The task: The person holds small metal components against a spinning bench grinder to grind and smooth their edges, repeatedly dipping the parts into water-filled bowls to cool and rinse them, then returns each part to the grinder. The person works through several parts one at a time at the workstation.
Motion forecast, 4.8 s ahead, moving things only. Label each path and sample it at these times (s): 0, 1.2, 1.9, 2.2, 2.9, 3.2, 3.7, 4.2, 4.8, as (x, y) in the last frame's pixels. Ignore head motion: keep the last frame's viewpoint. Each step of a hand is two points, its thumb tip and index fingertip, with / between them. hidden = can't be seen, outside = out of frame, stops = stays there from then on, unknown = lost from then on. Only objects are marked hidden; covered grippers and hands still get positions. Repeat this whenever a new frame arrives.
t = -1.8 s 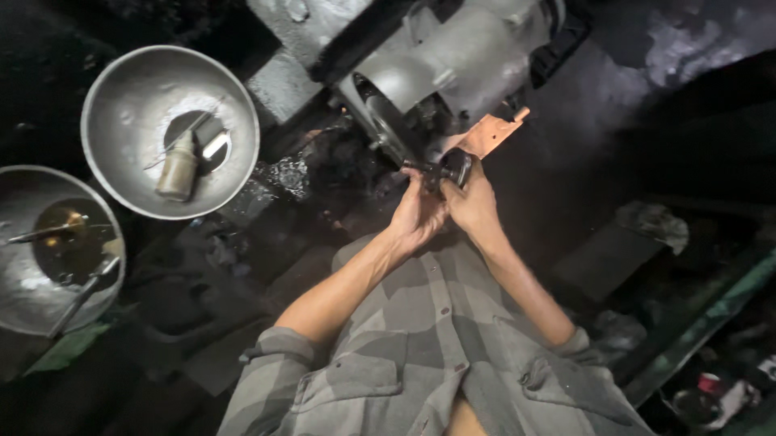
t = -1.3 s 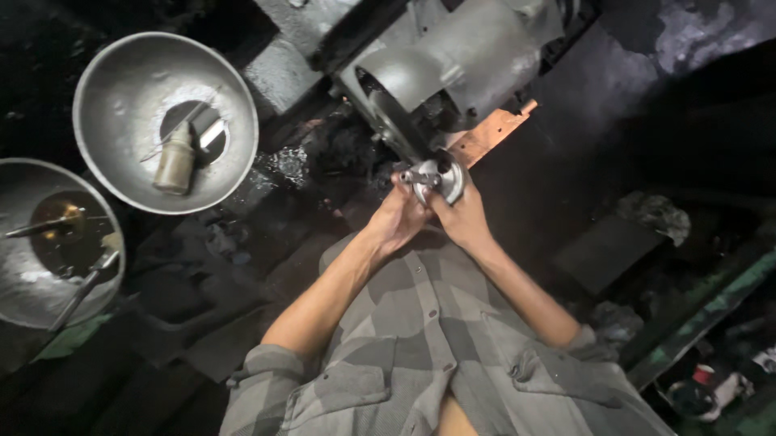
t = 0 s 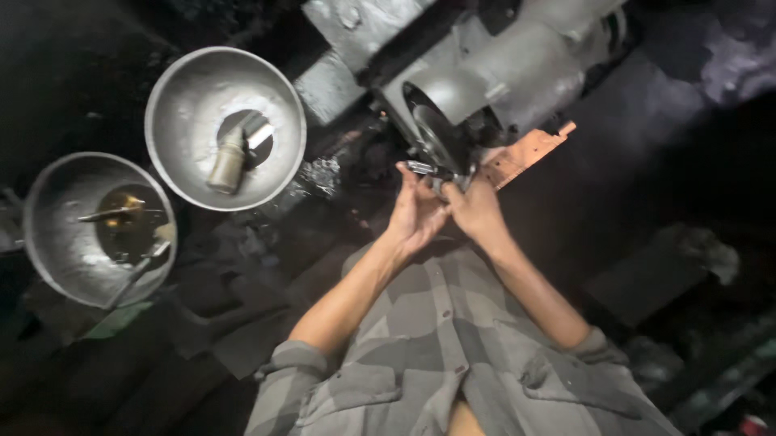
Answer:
silver crankshaft half: (449, 176) (446, 174) (497, 209) (447, 176) (493, 211) (450, 178) (499, 190) (470, 202) (451, 234)
left hand: (398, 163)/(451, 159) (398, 169)/(454, 163) (446, 204)/(502, 196) (399, 167)/(455, 164) (438, 213)/(489, 194) (401, 175)/(453, 163) (457, 183)/(497, 180) (469, 195)/(483, 207) (451, 218)/(462, 227)
right hand: (447, 188)/(445, 176) (445, 180)/(460, 153) (489, 234)/(515, 190) (451, 185)/(455, 156) (493, 237)/(523, 194) (451, 186)/(465, 161) (500, 205)/(512, 182) (456, 194)/(468, 178) (454, 220)/(455, 204)

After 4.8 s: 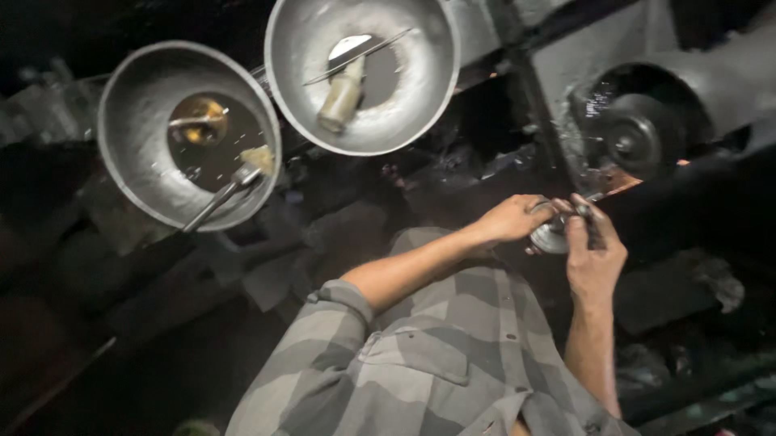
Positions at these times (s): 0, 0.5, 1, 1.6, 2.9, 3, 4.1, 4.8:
silver crankshaft half: (554, 228) (534, 250) (456, 313) (239, 309) (165, 145) (162, 143) (167, 150) (163, 137)
dark-handled cleaning brush: (228, 191) (228, 191) (228, 191) (228, 191) (224, 90) (245, 112) (230, 160) (225, 54)
left hand: (554, 210)/(556, 220) (526, 220)/(533, 208) (424, 262)/(456, 251) (231, 294)/(256, 264) (155, 108)/(179, 90) (147, 110)/(171, 90) (143, 123)/(160, 98) (139, 96)/(166, 71)
right hand: (574, 217)/(577, 200) (564, 245)/(559, 231) (471, 290)/(457, 280) (281, 197)/(270, 186) (222, 104)/(211, 94) (236, 123)/(224, 117) (228, 154)/(222, 152) (217, 83)/(212, 76)

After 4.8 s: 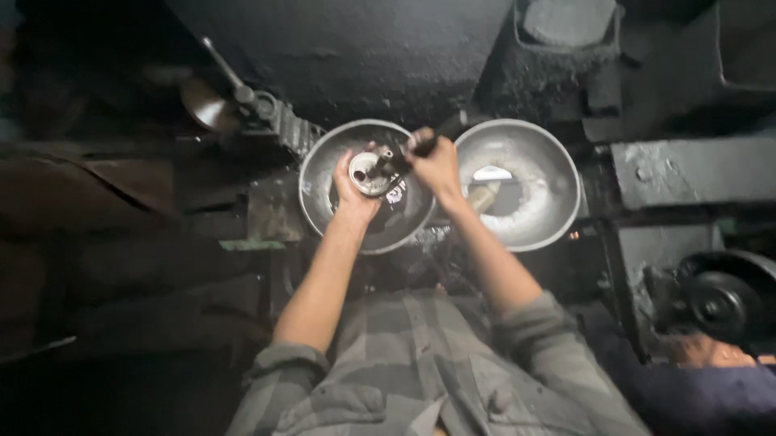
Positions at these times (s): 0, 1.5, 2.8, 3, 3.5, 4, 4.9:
silver crankshaft half: (372, 171) (363, 187) (360, 221) (362, 219) (355, 218) stops
brass-tinted crankshaft half: hidden hidden (370, 177) (363, 177) (357, 160) (314, 97) (305, 144)
dark-handled cleaning brush: (424, 144) (415, 169) (372, 233) stops
left hand: (349, 144)/(376, 138) (348, 171)/(363, 168) (369, 220)/(369, 202) (372, 223)/(373, 206) (328, 147)/(340, 135) (315, 112)/(274, 56) (307, 150)/(311, 114)
right hand: (402, 158)/(404, 152) (391, 180)/(400, 169) (375, 186)/(384, 173) (350, 166)/(358, 172) (388, 150)/(369, 150) (454, 188)/(443, 179) (461, 269)/(456, 264)

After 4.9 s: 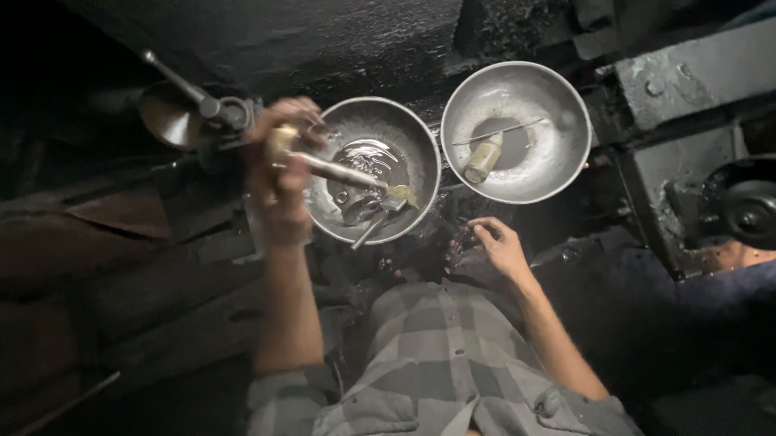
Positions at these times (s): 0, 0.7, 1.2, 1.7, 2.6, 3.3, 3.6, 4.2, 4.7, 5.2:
brass-tinted crankshaft half: (291, 150) (275, 148) (468, 238) (613, 301) (670, 285) (675, 270) (668, 259) (675, 270) (669, 262) (686, 255)
left hand: (297, 160)/(290, 119) (264, 141)/(245, 114) (452, 209)/(475, 211) (619, 264)/(622, 282) (656, 291)/(658, 266) (663, 260)/(662, 261) (654, 252)/(654, 253) (676, 273)/(669, 246) (667, 247)/(659, 250) (688, 253)/(679, 247)
right hand: (477, 228)/(470, 224) (491, 279)/(485, 273) (519, 303)/(512, 286) (659, 327)/(650, 311) (674, 301)/(656, 274) (680, 267)/(667, 260) (674, 257)/(657, 249) (644, 288)/(634, 267) (679, 259)/(653, 249) (682, 264)/(652, 253)

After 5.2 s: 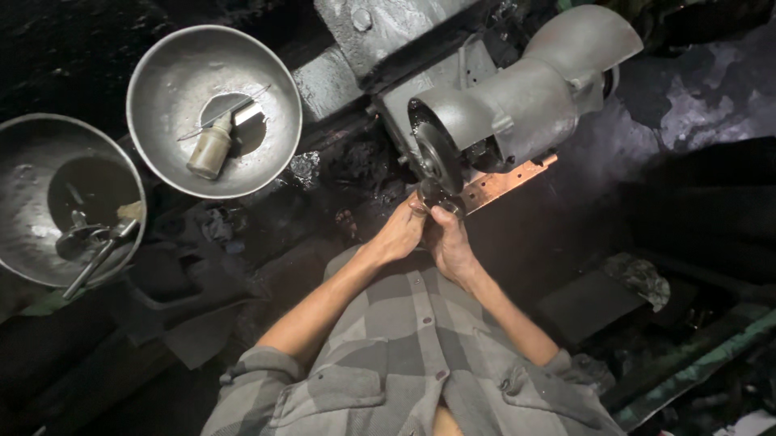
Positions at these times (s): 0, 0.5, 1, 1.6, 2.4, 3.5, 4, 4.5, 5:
brass-tinted crankshaft half: (440, 200) (426, 214) (430, 194) (430, 200) (479, 239) (451, 206) (459, 205) (438, 186) (474, 228)
left hand: (423, 203)/(442, 189) (403, 228)/(423, 195) (408, 186)/(425, 182) (414, 188)/(427, 198) (451, 211)/(485, 222) (435, 210)/(451, 204) (439, 212)/(455, 215) (418, 183)/(445, 185) (444, 240)/(458, 216)
right hand: (438, 210)/(420, 203) (420, 243)/(409, 217) (429, 199)/(409, 190) (433, 200)/(411, 191) (466, 271)/(473, 228) (445, 223)/(431, 210) (462, 220)/(446, 205) (447, 196)/(430, 181) (478, 240)/(464, 224)

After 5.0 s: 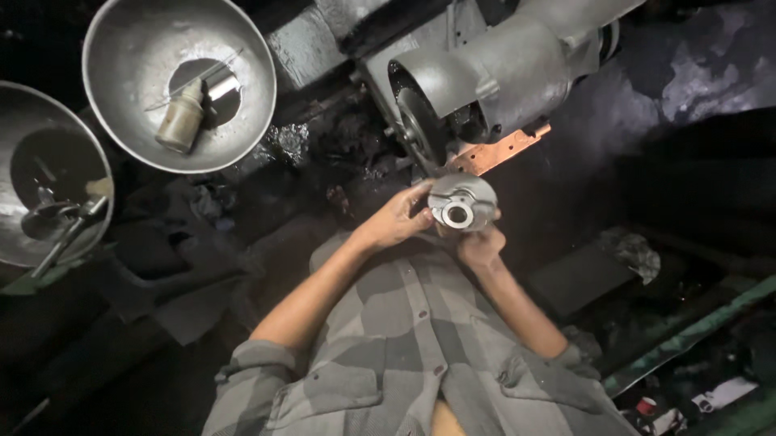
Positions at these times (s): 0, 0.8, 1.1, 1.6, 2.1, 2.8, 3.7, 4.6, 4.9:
brass-tinted crankshaft half: (462, 202) (433, 168) (424, 165) (439, 165) (421, 161) (437, 160) (421, 168) (462, 182) (460, 166)
left hand: (430, 215)/(445, 190) (423, 174)/(419, 160) (421, 172)/(420, 162) (428, 170)/(420, 158) (411, 170)/(412, 165) (423, 163)/(422, 164) (410, 188)/(411, 162) (431, 184)/(443, 181) (431, 164)/(444, 163)
right hand: (467, 215)/(453, 198) (449, 167)/(427, 186) (443, 170)/(420, 184) (437, 166)/(426, 180) (425, 163)/(413, 181) (452, 160)/(425, 178) (443, 175)/(414, 179) (444, 203)/(452, 175) (444, 185)/(452, 155)

